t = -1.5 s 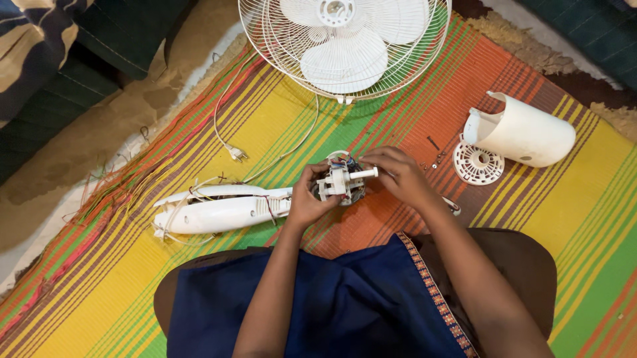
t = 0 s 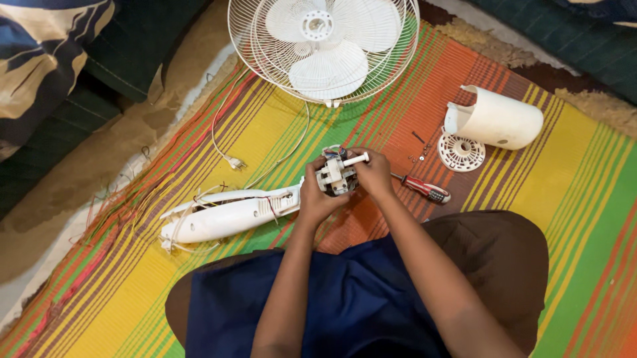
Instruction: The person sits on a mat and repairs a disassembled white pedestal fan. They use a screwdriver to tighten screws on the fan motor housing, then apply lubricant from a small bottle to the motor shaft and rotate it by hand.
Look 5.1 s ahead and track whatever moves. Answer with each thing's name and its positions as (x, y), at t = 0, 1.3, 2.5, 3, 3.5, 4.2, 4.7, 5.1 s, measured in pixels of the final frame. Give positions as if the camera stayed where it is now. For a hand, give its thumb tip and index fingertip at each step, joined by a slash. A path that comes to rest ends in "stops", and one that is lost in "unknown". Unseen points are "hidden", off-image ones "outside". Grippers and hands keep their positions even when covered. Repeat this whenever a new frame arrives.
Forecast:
red, black and white screwdriver: (418, 186) (414, 150) (384, 167) (379, 168) (383, 169) (374, 167) (367, 160) (358, 152)
right hand: (352, 156)/(349, 153) (420, 161)/(439, 139) (382, 179)/(404, 153) (375, 179)/(391, 155) (378, 180)/(397, 157) (373, 179)/(385, 157) (373, 180)/(374, 134) (343, 154)/(368, 130)

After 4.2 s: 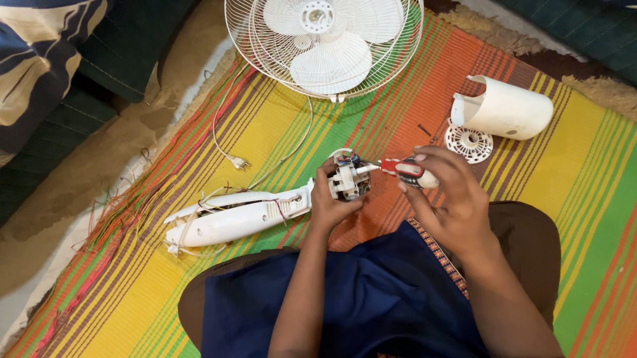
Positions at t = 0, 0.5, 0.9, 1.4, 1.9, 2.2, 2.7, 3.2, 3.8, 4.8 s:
red, black and white screwdriver: (401, 169) (396, 162) (387, 155) (387, 146) (390, 157) (390, 172) (397, 169) (394, 168) (384, 171) (374, 144)
left hand: (366, 197)/(335, 167) (365, 197)/(334, 169) (367, 198)/(335, 167) (367, 198)/(335, 166) (365, 198)/(335, 169) (366, 199)/(335, 169) (367, 198)/(335, 169) (364, 199)/(336, 170) (367, 201)/(336, 170) (371, 183)/(353, 151)
right hand: (402, 182)/(419, 159) (405, 183)/(409, 136) (373, 157)/(401, 132) (386, 161)/(385, 131) (386, 172)/(398, 141) (391, 189)/(412, 165) (373, 163)/(380, 155) (388, 172)/(401, 145) (376, 187)/(396, 165) (357, 130)/(383, 128)

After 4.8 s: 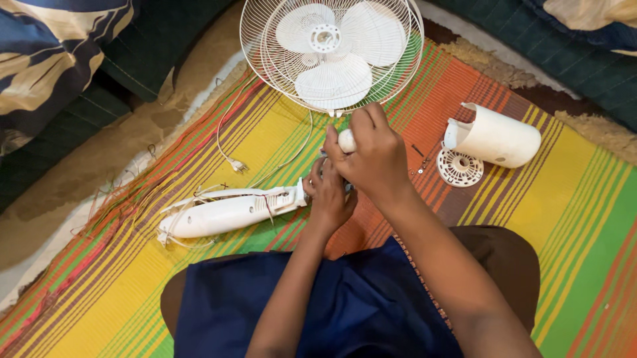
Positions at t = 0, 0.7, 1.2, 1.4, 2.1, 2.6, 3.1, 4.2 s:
red, black and white screwdriver: (345, 144) (334, 149) (338, 145) (339, 135) (342, 137) (333, 138) (347, 138) (358, 142)
fan motor with white neck column: (266, 204) (269, 208) (274, 211) (277, 213) (275, 210) stops
left hand: (354, 188)/(337, 155) (346, 164)/(343, 155) (344, 165)/(345, 160) (347, 166)/(347, 156) (348, 164)/(347, 152) (362, 155)/(318, 134) (356, 135)/(338, 127) (355, 152)/(350, 126)
right hand: (331, 130)/(353, 130) (339, 166)/(357, 126) (359, 169)/(356, 149) (349, 167)/(346, 152) (350, 161)/(349, 143) (343, 168)/(343, 161) (343, 172)/(360, 157) (346, 172)/(362, 161)

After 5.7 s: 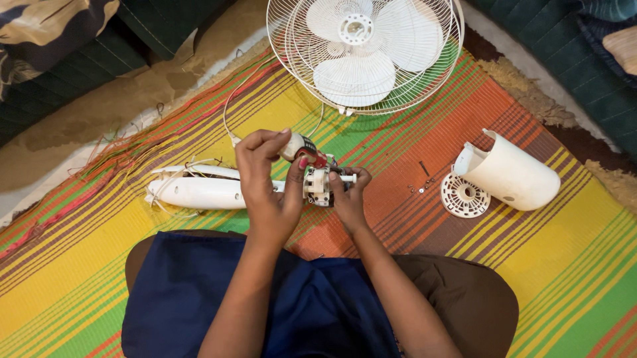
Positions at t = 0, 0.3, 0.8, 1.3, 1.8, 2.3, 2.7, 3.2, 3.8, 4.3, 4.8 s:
red, black and white screwdriver: (308, 154) (318, 155) (313, 160) (321, 150) (317, 153) (321, 154) (318, 159) (316, 164) (322, 168) (317, 169) (326, 161)
left hand: (301, 158)/(286, 135) (315, 167)/(301, 135) (316, 160)/(297, 142) (315, 159)/(307, 136) (328, 167)/(312, 145) (322, 161)/(318, 142) (318, 163)/(304, 149) (323, 177)/(300, 153) (316, 180)/(310, 155) (324, 180)/(303, 147) (317, 176)/(325, 140)

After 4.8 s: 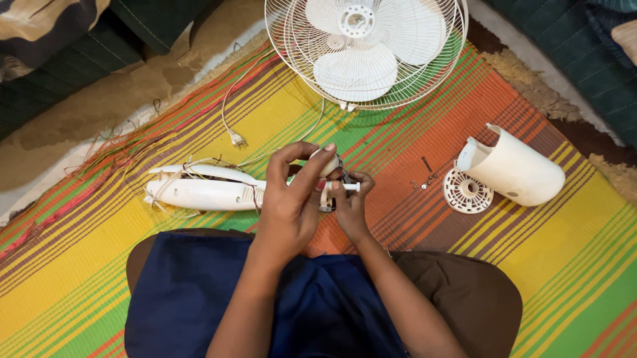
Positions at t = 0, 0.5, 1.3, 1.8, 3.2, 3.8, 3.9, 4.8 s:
red, black and white screwdriver: (330, 167) (336, 171) (329, 183) (334, 181) (330, 180) (334, 185) (337, 186) (340, 193)
left hand: (320, 182)/(330, 146) (329, 188)/(330, 156) (348, 195)/(329, 191) (349, 206)/(335, 177) (349, 191)/(332, 164) (349, 198)/(338, 173) (349, 201)/(342, 176) (341, 210)/(361, 193)

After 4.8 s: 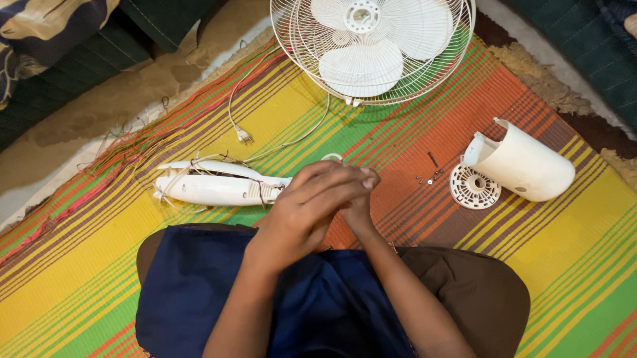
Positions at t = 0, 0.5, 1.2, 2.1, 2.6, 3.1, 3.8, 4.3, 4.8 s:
red, black and white screwdriver: (340, 186) (342, 190) (330, 169) (329, 169) (325, 179) (326, 178) (336, 176) (327, 173) (315, 155)
left hand: (341, 203)/(361, 185) (339, 210)/(344, 197) (322, 181)/(326, 157) (332, 192)/(327, 167) (323, 199)/(317, 175) (342, 182)/(333, 173) (329, 178)/(344, 166) (351, 173)/(336, 163) (305, 160)/(316, 142)
right hand: (333, 188)/(355, 169) (336, 187)/(360, 172) (342, 180)/(359, 171) stops

